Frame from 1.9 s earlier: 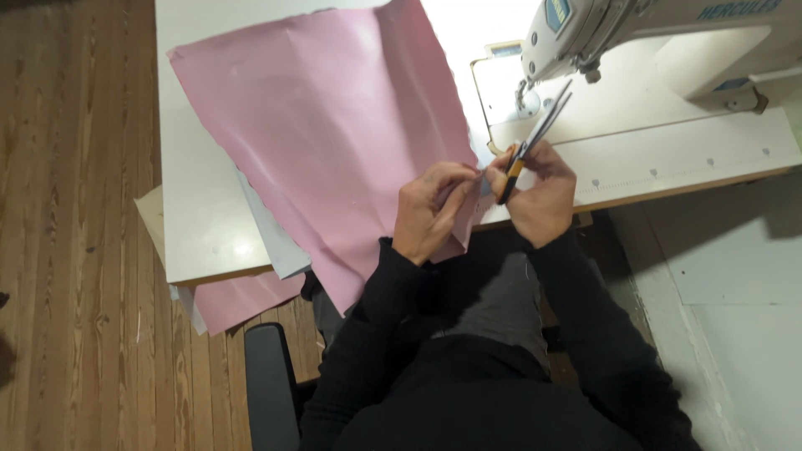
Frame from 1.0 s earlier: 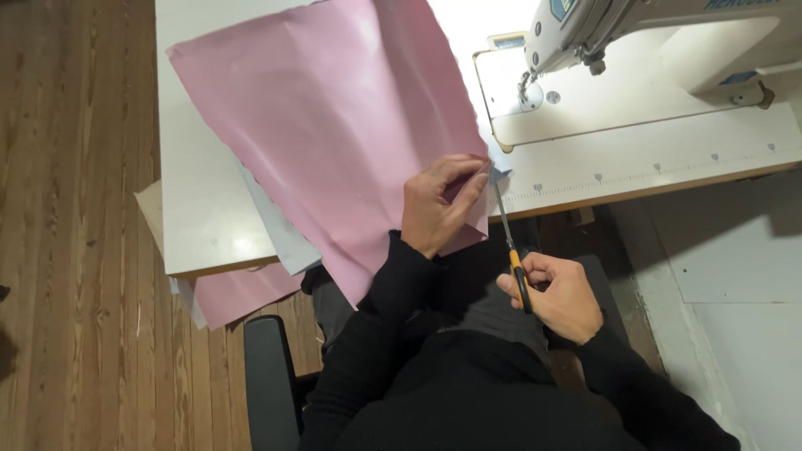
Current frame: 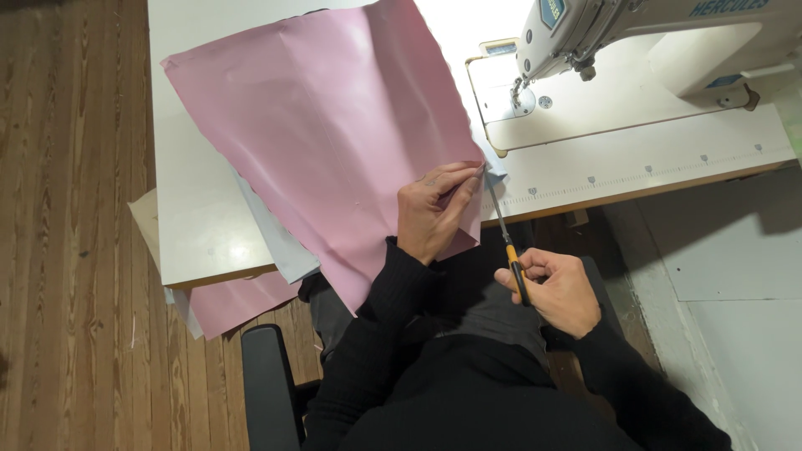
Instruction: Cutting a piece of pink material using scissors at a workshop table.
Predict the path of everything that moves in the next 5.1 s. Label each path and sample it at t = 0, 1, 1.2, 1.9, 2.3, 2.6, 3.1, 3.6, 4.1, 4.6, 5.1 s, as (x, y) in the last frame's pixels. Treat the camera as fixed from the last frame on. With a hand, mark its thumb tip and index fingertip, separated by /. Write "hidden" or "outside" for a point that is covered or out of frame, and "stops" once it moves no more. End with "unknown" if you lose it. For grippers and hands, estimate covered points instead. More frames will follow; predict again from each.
scissors with orange and black handles: (509, 243) (523, 152) (531, 144) (497, 246) (506, 237) (504, 239) (577, 212) (514, 160) (545, 209) (512, 230) (511, 226)
left hand: (472, 181)/(476, 167) (451, 191)/(456, 182) (456, 184)/(452, 173) (466, 182)/(462, 168) (464, 179)/(463, 169) (465, 181)/(464, 170) (459, 179)/(458, 169) (459, 181)/(459, 169) (458, 171)/(455, 161) (468, 173)/(466, 160) (466, 175)/(466, 163)
right hand: (499, 276)/(509, 280) (491, 165)/(510, 159) (483, 167)/(500, 159) (489, 280)/(502, 284) (502, 275)/(509, 278) (496, 275)/(506, 278) (539, 244)/(547, 233) (485, 161)/(504, 151) (533, 242)/(539, 238) (505, 264)/(518, 271) (508, 262)/(518, 270)

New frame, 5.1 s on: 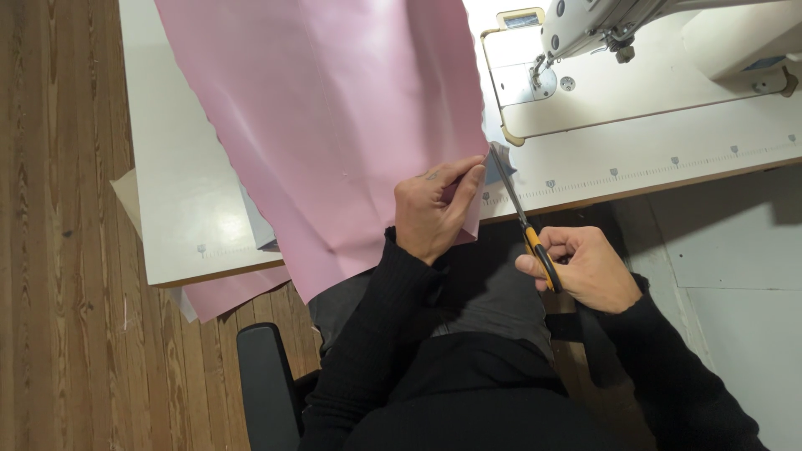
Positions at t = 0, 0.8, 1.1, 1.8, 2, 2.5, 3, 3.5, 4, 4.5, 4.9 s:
scissors with orange and black handles: (525, 223) (524, 227) (535, 228) (623, 222) (534, 182) (551, 119) (525, 249) (518, 224) (514, 224) (517, 224) (521, 222)
right hand: (520, 263)/(531, 270) (522, 268)/(538, 276) (530, 263)/(543, 270) (542, 250)/(564, 226) (499, 186)/(530, 159) (494, 146)/(507, 142) (521, 294)/(534, 296) (511, 264)/(530, 272) (506, 264)/(517, 271) (510, 262)/(528, 270) (514, 262)/(535, 269)

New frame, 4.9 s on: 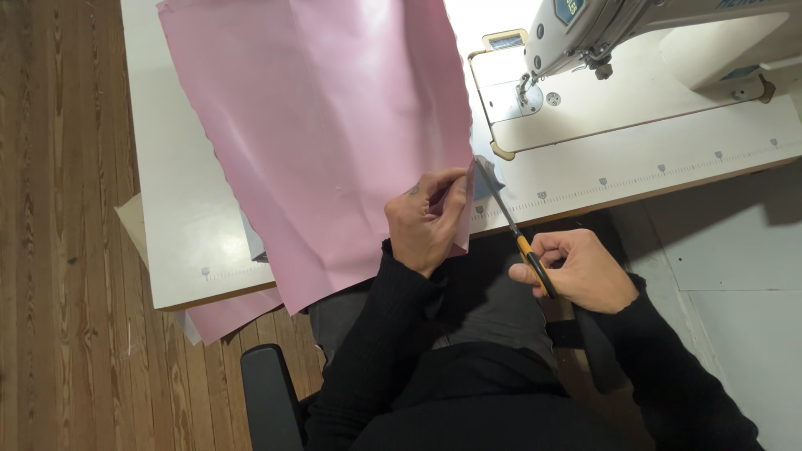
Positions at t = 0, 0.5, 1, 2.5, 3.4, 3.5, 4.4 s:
scissors with orange and black handles: (518, 233) (521, 234) (519, 236) (579, 142) (508, 250) (507, 231) (516, 215)
left hand: (461, 181)/(459, 172) (463, 184)/(461, 173) (460, 182)/(459, 174) (458, 170)/(447, 163) (468, 155)/(464, 149) (467, 156)/(464, 151) (462, 157)/(461, 152)
right hand: (512, 272)/(533, 279) (514, 271)/(535, 277) (520, 274)/(529, 277) (525, 149)/(546, 143) (502, 288)/(511, 293) (498, 268)/(504, 273) (512, 252)/(525, 261)

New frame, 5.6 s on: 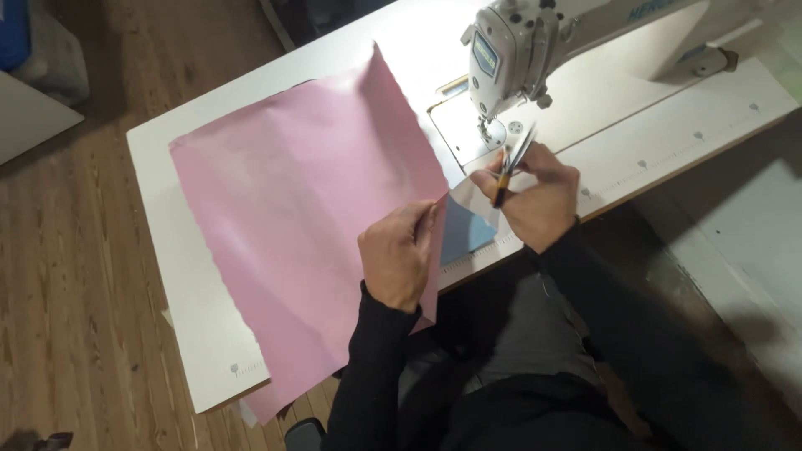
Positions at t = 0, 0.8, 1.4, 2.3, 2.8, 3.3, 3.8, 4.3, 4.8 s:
scissors with orange and black handles: (508, 172) (505, 246) (507, 247) (569, 226) (556, 161) (508, 274) (494, 238) stops
large pink sheet with blue and white underlayer: (313, 219) (313, 199) (315, 207) (314, 200) (315, 205) (308, 211) (306, 205) (315, 205) (312, 207)
left hand: (432, 206)/(431, 202) (442, 190)/(440, 186) (444, 190)/(442, 186) (434, 191)/(433, 187) (413, 211)/(409, 212) (430, 201)/(427, 200) (418, 195)/(418, 193) (424, 198)/(425, 192) (425, 198)/(426, 192)
right hand: (476, 177)/(499, 170) (507, 287)/(520, 296) (510, 282)/(520, 289) (547, 269)/(554, 258) (519, 175)/(539, 170) (513, 321)/(524, 326) (496, 272)/(513, 292) (491, 270)/(503, 277) (490, 270)/(503, 272)

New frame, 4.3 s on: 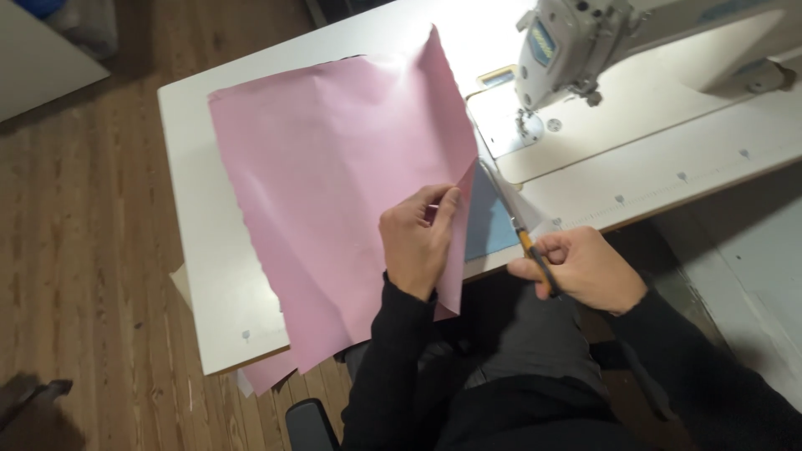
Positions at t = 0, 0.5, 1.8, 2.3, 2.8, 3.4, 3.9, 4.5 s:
scissors with orange and black handles: (520, 228) (522, 234) (590, 145) (507, 253) (498, 266) (508, 234) (498, 228) (513, 225)
large pink sheet with blue and white underlayer: (345, 194) (342, 196) (350, 201) (333, 203) (339, 205) (340, 213) stops
right hand: (514, 268)/(524, 275) (513, 267)/(525, 271) (546, 173)/(565, 167) (507, 290)/(521, 307) (499, 303)/(513, 315) (503, 260)/(523, 288) (493, 261)/(504, 277) (509, 260)/(516, 272)

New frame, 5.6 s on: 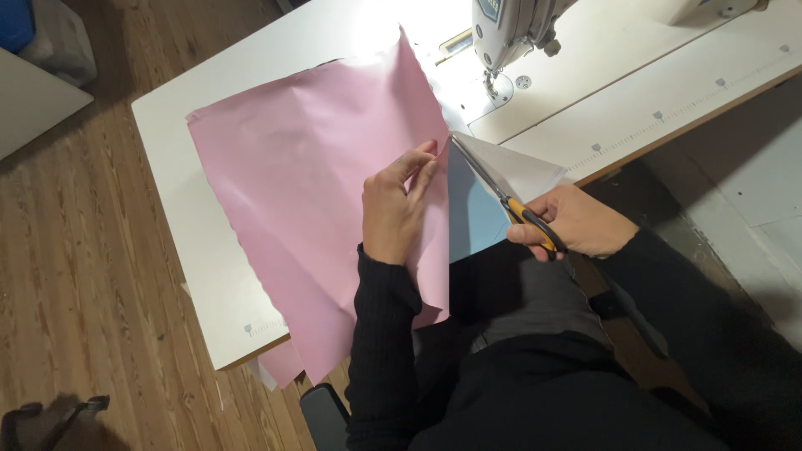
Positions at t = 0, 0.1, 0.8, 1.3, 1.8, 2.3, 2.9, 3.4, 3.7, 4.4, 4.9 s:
scissors with orange and black handles: (508, 200) (506, 205) (511, 204) (473, 192) (572, 123) (475, 133) (439, 128) (369, 90) (406, 97) (397, 182) (401, 176)
large pink sheet with blue and white underlayer: (328, 198) (329, 204) (330, 203) (329, 215) (314, 210) (280, 255) (282, 250) (280, 249) (270, 247) (268, 233) (275, 227)
left hand: (432, 165)/(433, 160) (433, 164)/(434, 161) (432, 167)/(434, 163) (427, 172)/(427, 164) (372, 204)/(368, 197) (348, 196)/(318, 190) (348, 149)/(341, 149) (345, 156)/(346, 152) (339, 148)/(339, 143) (341, 132)/(342, 123) (339, 133)/(341, 123)
right hand: (510, 237)/(522, 249) (510, 238)/(522, 249) (517, 243)/(529, 249) (475, 212)/(491, 177) (531, 158)/(548, 154) (452, 174)/(465, 162) (416, 157)/(440, 138) (375, 131)/(387, 112) (394, 129)/(417, 108) (397, 214)/(421, 231) (400, 205)/(424, 220)

